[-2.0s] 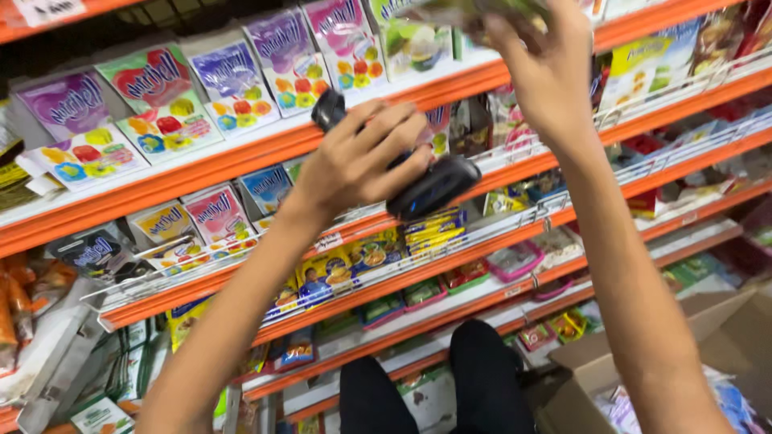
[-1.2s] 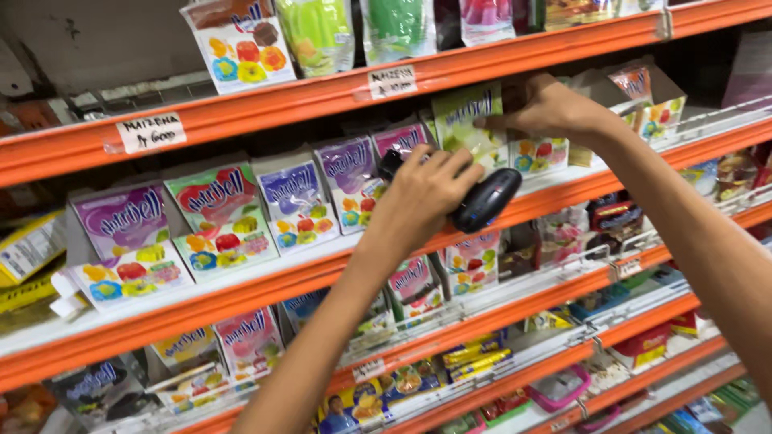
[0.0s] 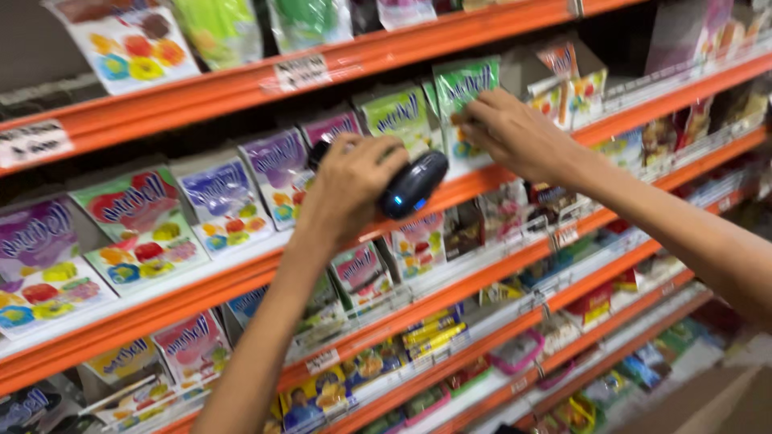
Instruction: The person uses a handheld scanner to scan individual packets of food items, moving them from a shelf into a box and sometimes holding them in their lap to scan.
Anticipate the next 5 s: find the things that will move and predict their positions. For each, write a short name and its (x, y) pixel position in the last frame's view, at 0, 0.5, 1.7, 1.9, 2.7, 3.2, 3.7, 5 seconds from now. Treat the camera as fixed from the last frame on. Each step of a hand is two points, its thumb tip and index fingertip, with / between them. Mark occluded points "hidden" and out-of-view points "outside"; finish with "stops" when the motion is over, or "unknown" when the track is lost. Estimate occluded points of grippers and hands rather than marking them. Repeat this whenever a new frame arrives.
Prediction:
black handheld barcode scanner: (413, 184) (521, 375) outside outside outside outside outside outside
left hand: (387, 185)/(402, 161) (512, 338)/(515, 337) outside outside outside outside outside outside
right hand: (462, 134)/(459, 121) (673, 426)/(653, 391) outside outside outside outside outside outside

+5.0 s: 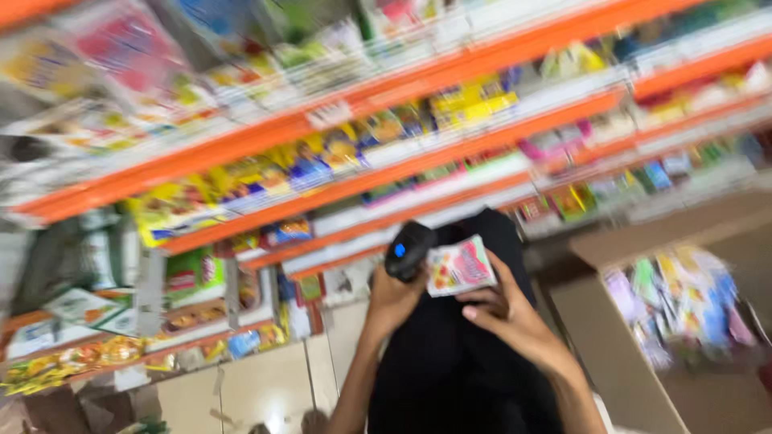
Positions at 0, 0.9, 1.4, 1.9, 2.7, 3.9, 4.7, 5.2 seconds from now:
black handheld barcode scanner: (409, 251) (398, 49) (409, 60) (595, 283) (649, 260) (569, 356) (481, 341) (339, 239)
pink and green Nutrijell packet: (460, 266) outside outside stops
pink and green Nutrijell packet: hidden hidden hidden hidden hidden (663, 386) (546, 324) (423, 274)
left hand: (426, 268)/(423, 261) (348, 92)/(371, 2) (353, 103)/(371, 24) (583, 256)/(600, 251) (619, 248)/(650, 237) (557, 349)/(580, 331) (516, 332)/(509, 316) (397, 259)/(375, 248)
right hand: (466, 314)/(472, 255) outside outside (692, 288)/(699, 271) (565, 286)/(571, 282) (694, 386)/(716, 396) (565, 310)/(564, 316) (470, 317)/(470, 308)

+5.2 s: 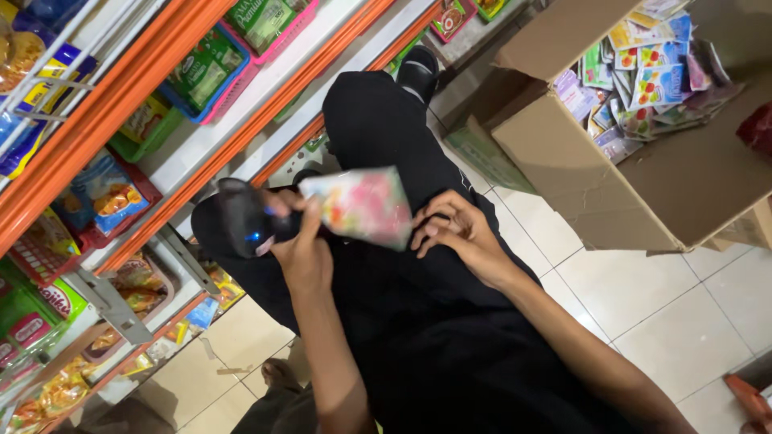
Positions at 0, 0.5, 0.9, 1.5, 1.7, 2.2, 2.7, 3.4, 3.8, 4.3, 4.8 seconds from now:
black handheld barcode scanner: (245, 218) (294, 206) (333, 187) (287, 232) (213, 268) outside outside outside (45, 137) (586, 137) (604, 129)
pink and green Nutrijell packet: (358, 207) (382, 176) (378, 172) (382, 196) (339, 192) hidden outside outside hidden hidden hidden
left hand: (321, 206)/(294, 205) (351, 192)/(331, 193) (357, 181)/(340, 178) (354, 221)/(334, 223) (287, 237)/(269, 234) outside outside outside outside (557, 133)/(594, 107) (566, 126)/(604, 104)
right hand: (427, 226)/(425, 215) (462, 200)/(452, 206) (484, 189)/(474, 193) (409, 209)/(398, 149) (367, 187)/(352, 174) unknown

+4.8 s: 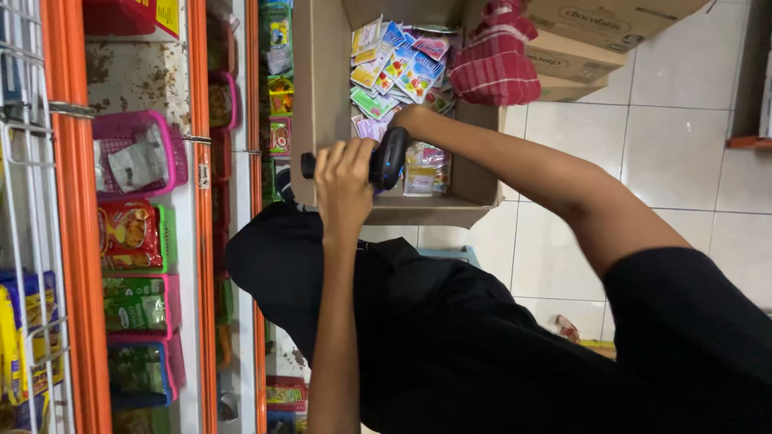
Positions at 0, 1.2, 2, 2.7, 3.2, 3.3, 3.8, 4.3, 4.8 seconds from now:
black handheld barcode scanner: (390, 158) (401, 151) (379, 246) (343, 185) (393, 247) (397, 265) (338, 341) (265, 391) (272, 370)
pink and green Nutrijell packet: hidden hidden (398, 179) (381, 143) (345, 190) (345, 190) hidden hidden hidden
yellow Nutrijell packet: hidden hidden (440, 153) (443, 123) (425, 139) (412, 158) (332, 240) (287, 323) (303, 318)
left hand: (367, 173)/(372, 146) (375, 170)/(382, 144) (379, 261)/(373, 233) (376, 181)/(333, 191) (400, 264)/(374, 230) (398, 277)/(387, 253) (346, 349)/(331, 336) (301, 354)/(296, 365) (311, 347)/(303, 344)
right hand: (405, 140)/(407, 131) (411, 149)/(413, 134) (444, 140)/(441, 141) (455, 107)/(446, 107) (450, 115)/(453, 131) (435, 136)/(443, 151) (344, 219)/(348, 223) (298, 310)/(294, 281) (319, 331)/(292, 283)

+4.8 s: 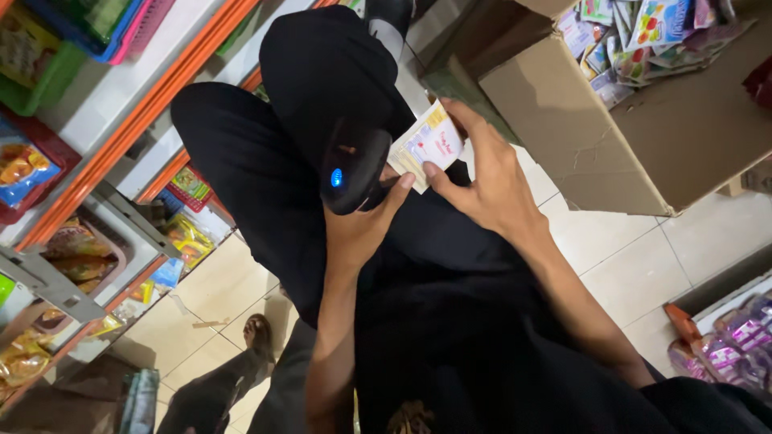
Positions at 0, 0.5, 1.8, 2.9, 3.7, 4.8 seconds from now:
black handheld barcode scanner: (353, 166) (361, 169) (447, 211) (422, 171) (214, 277) outside
yellow Nutrijell packet: (426, 146) (421, 153) (481, 122) (496, 160) (382, 212) hidden
left hand: (410, 179)/(402, 170) (415, 175)/(409, 162) (437, 223)/(426, 180) (422, 184)/(420, 164) (322, 271)/(293, 263) outside
right hand: (424, 173)/(448, 102) (418, 171)/(432, 102) (486, 119)/(492, 91) (616, 223)/(516, 150) (411, 183)/(381, 179) unknown

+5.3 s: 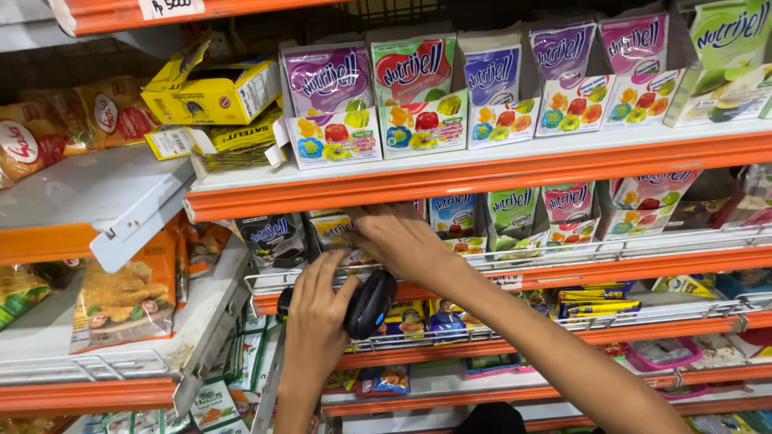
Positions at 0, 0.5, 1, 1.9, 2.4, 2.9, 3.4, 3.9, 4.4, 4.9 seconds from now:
black handheld barcode scanner: (369, 304) outside outside outside outside outside outside outside outside outside
left hand: (340, 305)/(354, 276) outside/(584, 413) outside outside outside outside outside outside outside outside
right hand: (348, 239)/(341, 199) outside outside outside outside (511, 389)/(494, 397) (498, 430)/outside outside outside outside/(470, 429)

